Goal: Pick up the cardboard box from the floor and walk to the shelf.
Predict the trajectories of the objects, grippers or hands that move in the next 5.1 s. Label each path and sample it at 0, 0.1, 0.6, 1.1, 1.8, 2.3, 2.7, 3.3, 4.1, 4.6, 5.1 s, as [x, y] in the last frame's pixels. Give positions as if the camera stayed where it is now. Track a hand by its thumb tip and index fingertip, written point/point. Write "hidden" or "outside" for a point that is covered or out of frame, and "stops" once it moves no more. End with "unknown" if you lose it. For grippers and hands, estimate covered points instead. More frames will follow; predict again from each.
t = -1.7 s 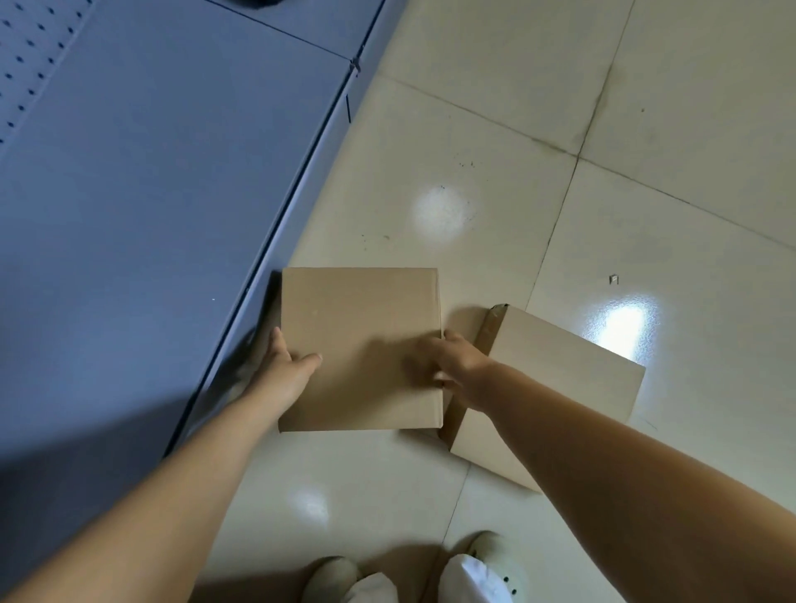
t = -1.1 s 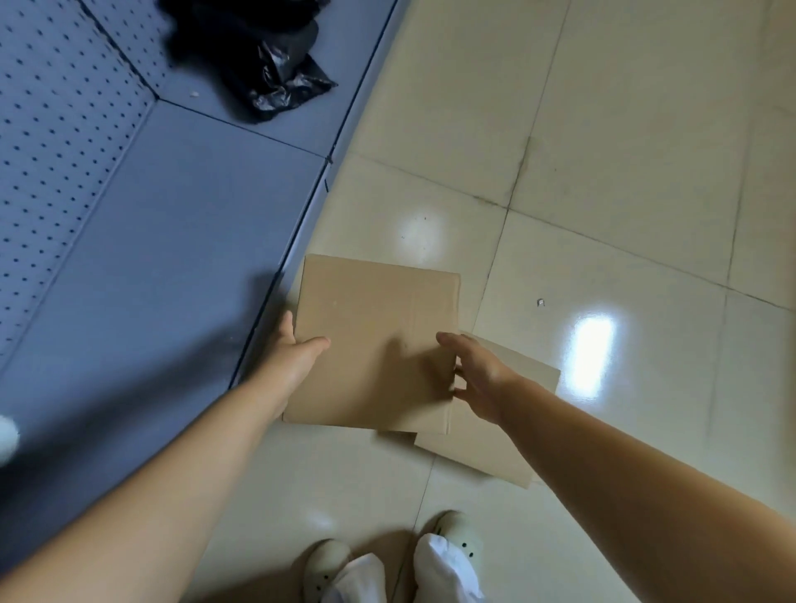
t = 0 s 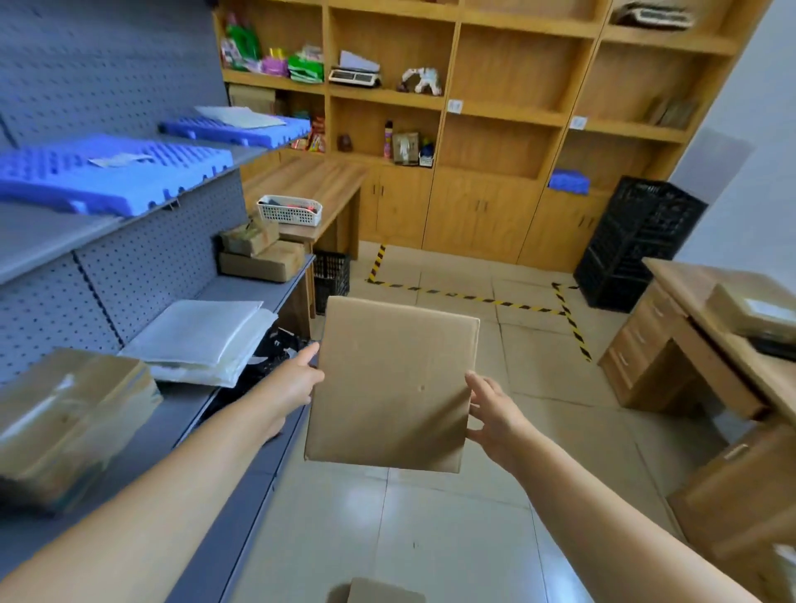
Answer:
cardboard box labeled 枣庄: [393, 385] [394, 367] [392, 285] [383, 238] [382, 227] [368, 215] [360, 356] [378, 338] [387, 195] [373, 188] [422, 227]
left hand: [320, 372]/[316, 338] [311, 351]/[315, 319] [268, 244]/[294, 247] [229, 189]/[288, 215] [250, 260]/[271, 188] [248, 266]/[228, 175] [293, 278]/[314, 150] [309, 295]/[354, 212] [269, 212]/[263, 169] [264, 221]/[272, 202] [327, 248]/[329, 228]
right hand: [465, 371]/[461, 377] [477, 351]/[468, 358] [507, 294]/[476, 304] [512, 267]/[471, 289] [494, 270]/[492, 264] [450, 294]/[449, 275] [429, 334]/[440, 261] [435, 294]/[413, 198] [476, 235]/[574, 196] [438, 277]/[478, 219] [477, 315]/[506, 267]

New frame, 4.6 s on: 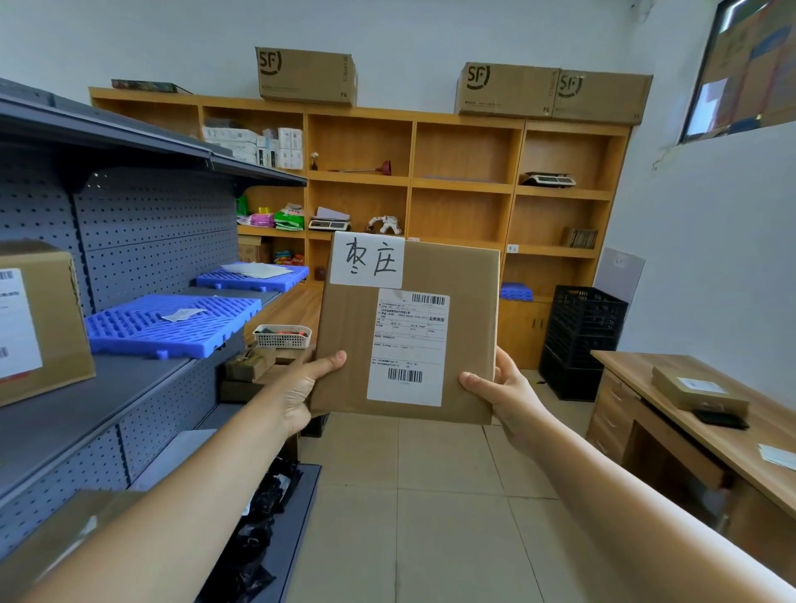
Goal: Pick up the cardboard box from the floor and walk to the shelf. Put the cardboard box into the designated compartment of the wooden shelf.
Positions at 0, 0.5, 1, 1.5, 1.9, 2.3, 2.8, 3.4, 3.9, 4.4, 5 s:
cardboard box labeled 枣庄: [407, 328] [435, 348] [558, 363] [593, 358] [553, 329] [509, 305] [489, 279] [462, 265] [459, 261] [470, 256] [479, 253]
left hand: [348, 355]/[342, 341] [380, 368]/[376, 354] [518, 380]/[505, 368] [564, 371]/[540, 365] [522, 343]/[512, 337] [481, 315]/[475, 309] [469, 282]/[460, 280] [445, 267]/[439, 265] [443, 264]/[439, 262] [456, 260]/[452, 258] [466, 257]/[464, 256]
right hand: [458, 379]/[473, 342] [482, 402]/[493, 369] [606, 406]/[610, 375] [638, 388]/[635, 367] [587, 351]/[588, 336] [533, 322]/[536, 311] [507, 290]/[516, 279] [476, 273]/[485, 266] [473, 269]/[480, 262] [483, 265]/[486, 256] [491, 260]/[493, 252]

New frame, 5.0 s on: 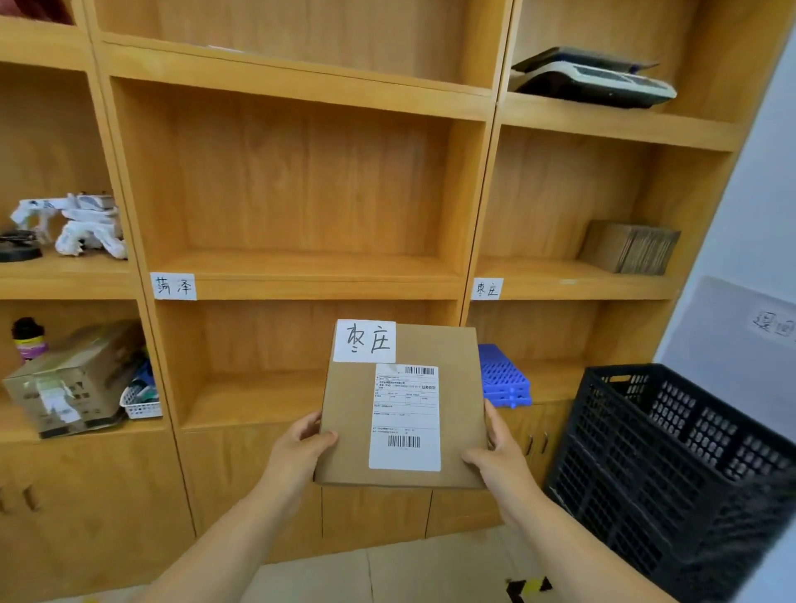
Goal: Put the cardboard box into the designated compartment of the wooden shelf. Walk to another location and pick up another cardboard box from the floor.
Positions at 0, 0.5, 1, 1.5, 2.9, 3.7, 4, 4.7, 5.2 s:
cardboard box labeled 枣庄: [402, 405] [486, 381] [537, 340] [521, 286] [472, 272] [463, 268] [453, 263] [453, 263] hidden
left hand: [334, 433]/[328, 412] [440, 372]/[435, 356] [524, 327]/[517, 312] [530, 297]/[516, 264] [497, 277]/[502, 256] [498, 266]/[501, 245] [503, 286]/[500, 261] [452, 396]/[435, 367] outside
right hand: [467, 457]/[473, 397] [538, 401]/[555, 363] [596, 348]/[610, 321] [577, 291]/[597, 267] [535, 256]/[534, 244] [535, 259]/[535, 239] [525, 274]/[524, 252] [458, 352]/[445, 331] outside

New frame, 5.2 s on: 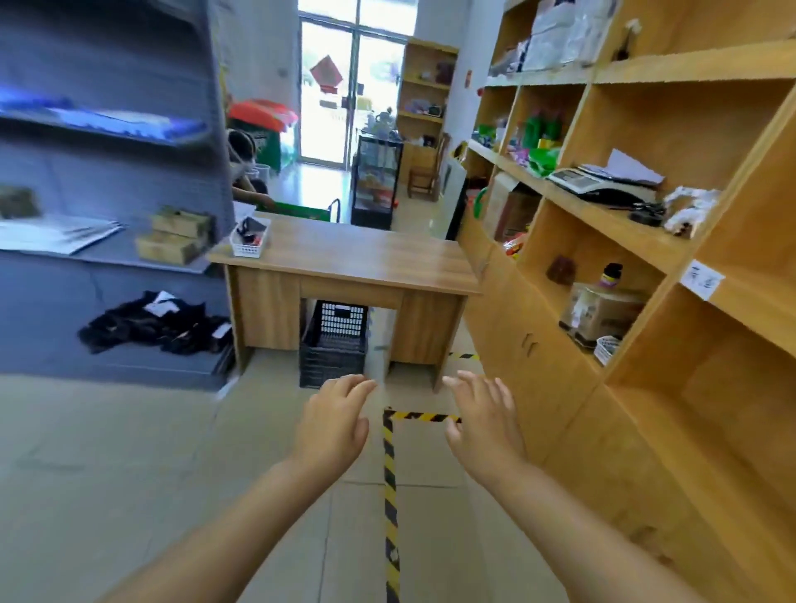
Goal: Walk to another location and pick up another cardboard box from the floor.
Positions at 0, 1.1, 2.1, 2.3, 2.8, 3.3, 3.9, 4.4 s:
left hand: [361, 420]/[372, 383] outside outside outside outside outside outside outside
right hand: [452, 421]/[445, 382] [38, 296]/[14, 275] outside outside outside outside outside outside

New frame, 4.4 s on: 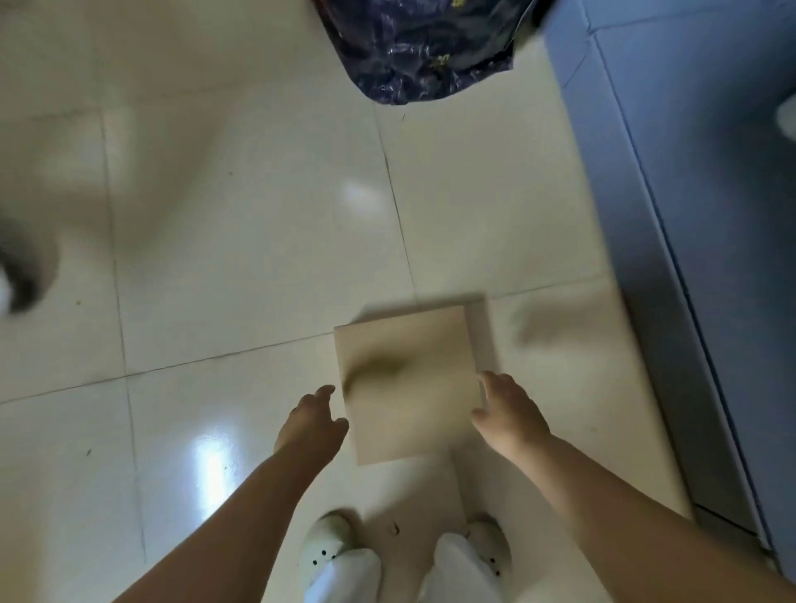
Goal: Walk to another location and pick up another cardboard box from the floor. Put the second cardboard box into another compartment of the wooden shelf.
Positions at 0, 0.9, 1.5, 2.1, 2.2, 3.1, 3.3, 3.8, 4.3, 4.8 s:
cardboard box labeled 菏泽: [409, 384] [435, 354] hidden hidden hidden hidden hidden hidden hidden hidden
left hand: [340, 421]/[329, 384] [351, 395]/[348, 349] unknown
right hand: [477, 408]/[481, 376] [533, 362]/[558, 321] unknown

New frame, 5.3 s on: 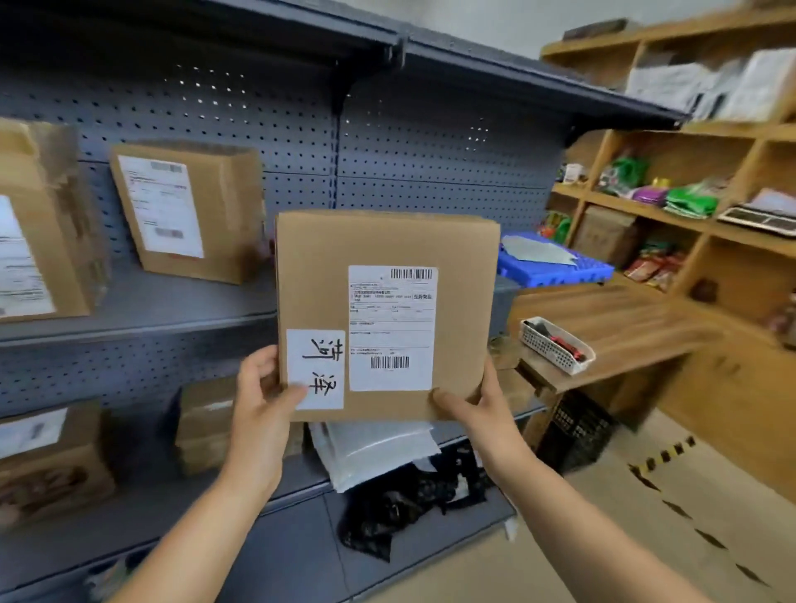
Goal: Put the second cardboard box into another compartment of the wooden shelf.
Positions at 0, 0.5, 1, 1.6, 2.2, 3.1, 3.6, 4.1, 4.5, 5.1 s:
cardboard box labeled 菏泽: [386, 317] [663, 326] outside outside outside outside outside outside outside outside
left hand: [302, 389]/[286, 347] [560, 359]/[557, 322] [752, 395]/[756, 358] outside outside outside outside outside outside outside
right hand: [436, 392]/[462, 340] [695, 403]/[748, 367] outside outside outside outside outside outside outside outside

